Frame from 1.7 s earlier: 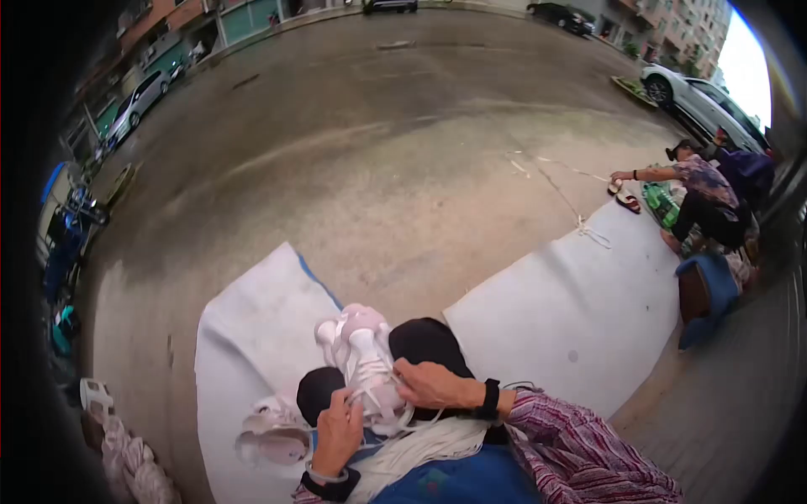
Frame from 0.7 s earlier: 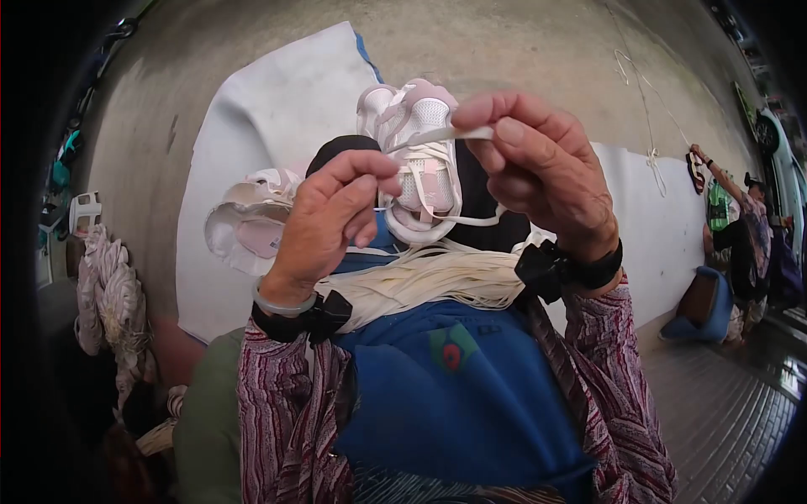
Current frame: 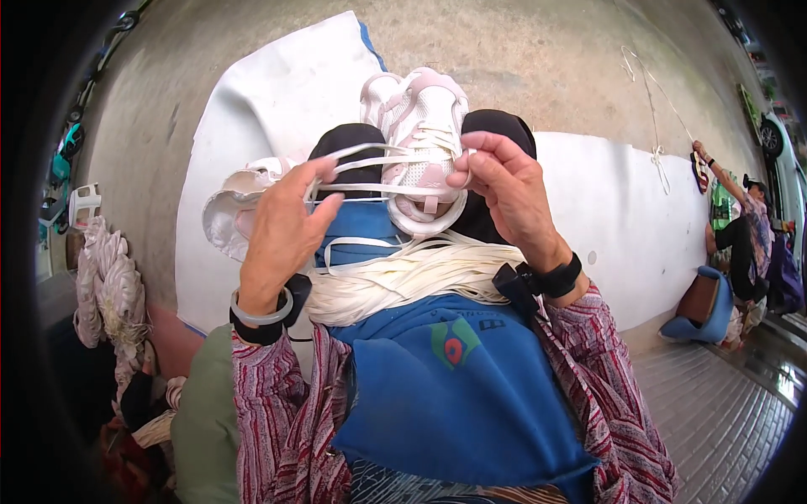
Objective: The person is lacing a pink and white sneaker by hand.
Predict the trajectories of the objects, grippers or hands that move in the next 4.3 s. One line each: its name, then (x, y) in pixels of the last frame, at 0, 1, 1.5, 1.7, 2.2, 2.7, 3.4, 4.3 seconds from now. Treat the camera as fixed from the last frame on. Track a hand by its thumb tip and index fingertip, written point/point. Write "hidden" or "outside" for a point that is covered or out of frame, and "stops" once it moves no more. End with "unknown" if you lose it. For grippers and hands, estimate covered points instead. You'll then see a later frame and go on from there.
white shoelace: (397, 157) (405, 158) (405, 150) (421, 140) (414, 142) (412, 142) (420, 143) (410, 144)
left hand: (330, 185)/(330, 169) (364, 164)/(381, 164) (362, 140)/(367, 133) (414, 157)/(409, 151) (406, 171)/(402, 171) (406, 166)/(399, 166) (410, 165)/(409, 160) (394, 212)/(399, 208)
right hand: (475, 151)/(459, 137) (434, 222)/(428, 211) (461, 214)/(433, 209) (446, 193)/(426, 204) (429, 207)/(424, 240) (428, 206)/(426, 244) (428, 206)/(428, 248) (463, 192)/(465, 185)

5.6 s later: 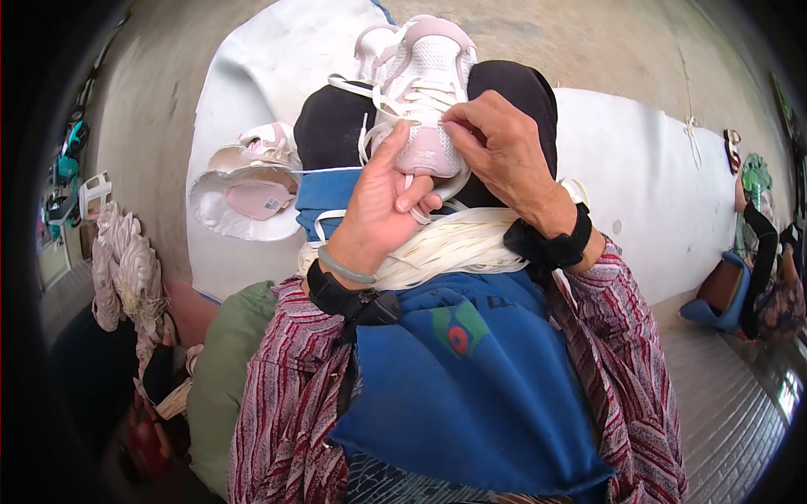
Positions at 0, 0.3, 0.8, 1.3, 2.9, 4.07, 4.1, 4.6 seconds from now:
white shoelace: (410, 103) (413, 107) (469, 114) (469, 131) (418, 119) (436, 122) (433, 123) (433, 116)
left hand: (404, 129)/(426, 135) (411, 127)/(426, 135) (403, 131)/(414, 135) (405, 136)/(423, 136) (378, 122)/(374, 123) (399, 126)/(403, 117) (398, 128)/(400, 118) (397, 124)/(403, 110)
right hand: (454, 129)/(451, 119) (450, 136)/(452, 130) (603, 123)/(594, 120) (654, 143)/(643, 165) (468, 135)/(474, 136) (466, 137)/(473, 132) (468, 136)/(474, 130) (483, 133)/(485, 125)

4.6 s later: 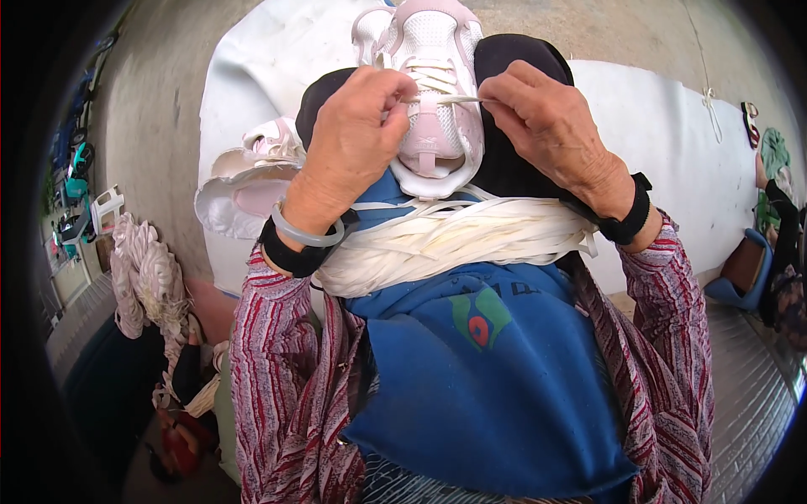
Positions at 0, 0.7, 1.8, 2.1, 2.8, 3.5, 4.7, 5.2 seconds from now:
white shoelace: (435, 94) (434, 99) (421, 112) (432, 90) (440, 90) (438, 90) (413, 110) (399, 108)
left hand: (397, 106)/(403, 92) (405, 111)/(408, 102) (342, 111)/(337, 109) (398, 104)/(397, 94) (405, 102)/(409, 92) (405, 103)/(411, 90) (271, 113)/(279, 96) (133, 178)/(143, 151)
right hand: (490, 109)/(491, 100) (465, 117)/(476, 117) (500, 118)/(500, 116) (473, 90)/(482, 85) (471, 107)/(479, 110) (469, 107)/(473, 109) (527, 112)/(530, 112) (504, 128)/(497, 134)

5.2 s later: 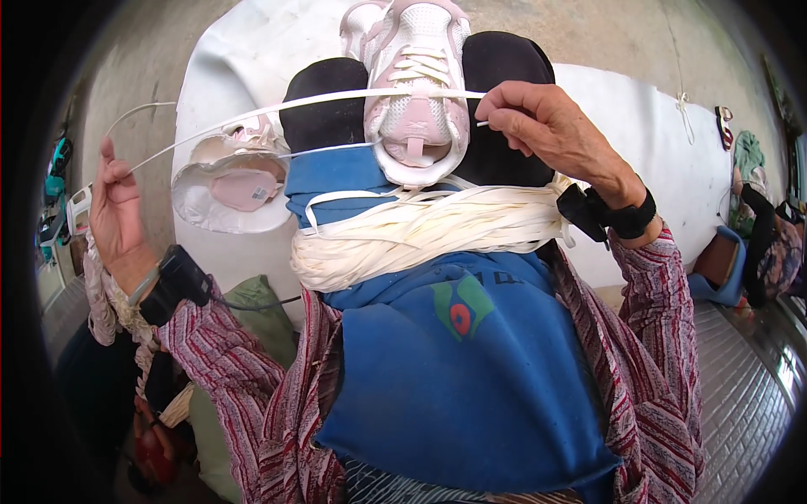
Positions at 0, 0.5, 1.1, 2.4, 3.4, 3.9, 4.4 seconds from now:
pink and white sneaker: (419, 93) (432, 83) (423, 81) (438, 66) (426, 65) stops
white shoelace: (385, 92) (404, 79) (416, 75) (445, 62) (422, 57) (421, 56) (419, 65)
left hand: (102, 167)/(114, 138) (172, 123)/(170, 72) (359, 103)/(358, 114) (385, 58)/(378, 57) (391, 72)/(379, 66) (384, 73)/(381, 73) (399, 132)/(412, 162)
right hand: (494, 116)/(485, 123) (491, 90)/(484, 84) (478, 90)/(478, 90) (498, 100)/(490, 73) (415, 89)/(429, 89) (401, 83)/(409, 82) (443, 149)/(447, 161)

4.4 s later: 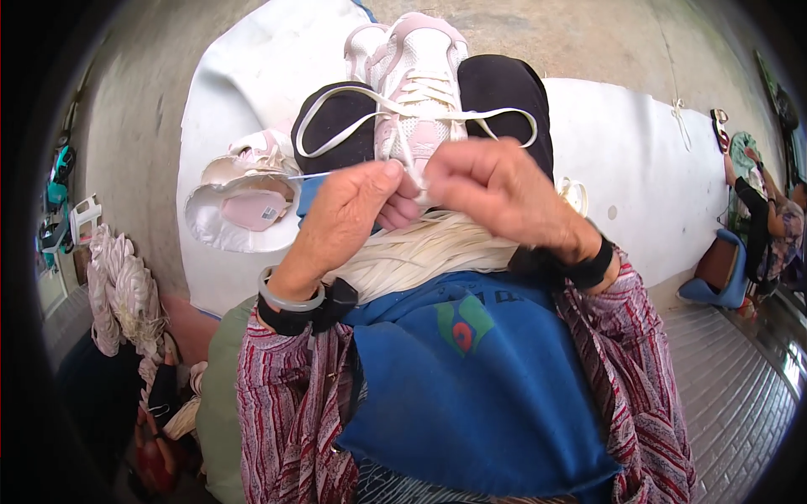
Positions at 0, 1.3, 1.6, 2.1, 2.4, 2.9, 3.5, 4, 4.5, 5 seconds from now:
white shoelace: (414, 111) (414, 124) (417, 128) (423, 118) (422, 115) (425, 110) (421, 103) (418, 103) (402, 102) (421, 111)
left hand: (398, 173)/(410, 197) (199, 168)/(211, 174) (231, 160)/(239, 151) (349, 144)/(349, 136) (359, 137)/(359, 130) (368, 128)/(363, 126) (381, 150)/(375, 128) (385, 138)/(389, 117) (405, 133)/(408, 127) (390, 46)/(385, 57)
right hand: (435, 190)/(440, 199) (528, 146)/(544, 168) (517, 159)/(523, 166) (488, 142)/(488, 134) (480, 142)/(481, 135) (476, 138)/(479, 135) (465, 153)/(477, 138) (467, 164)/(467, 148) (421, 95)/(425, 105) (459, 52)/(477, 30)

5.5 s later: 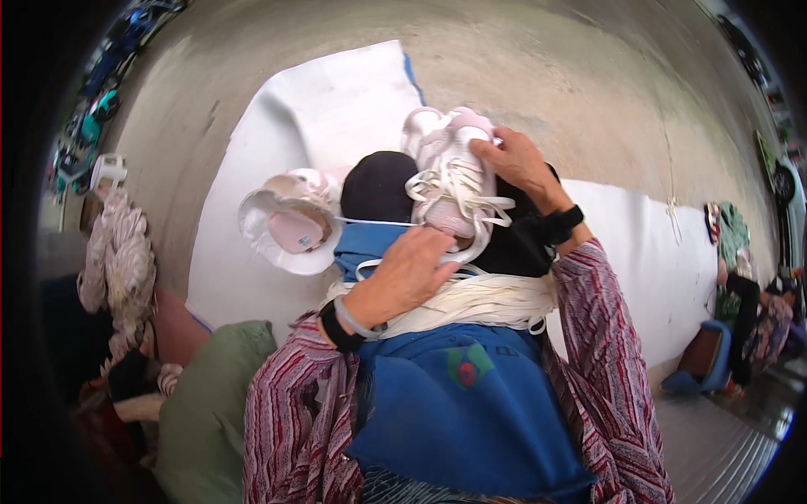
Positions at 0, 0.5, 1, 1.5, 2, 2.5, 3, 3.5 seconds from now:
pink and white sneaker: (456, 186) (466, 190) (296, 237) (288, 216) stops
white shoelace: (456, 192) (440, 195) (307, 214) hidden hidden hidden hidden hidden
left hand: (455, 265)/(453, 242) (458, 260)/(456, 257) (250, 233)/(266, 227) (336, 193)/(341, 193) (431, 200)/(443, 162) (432, 225)/(445, 174) (464, 232)/(472, 209) (512, 316)/(554, 292)
right hand: (475, 147)/(490, 143) (508, 122)/(474, 127) (473, 171)/(478, 167) (473, 222)/(491, 201) (496, 195)/(491, 166) (476, 210)/(483, 175) (577, 248)/(571, 251) (561, 271)/(547, 266)

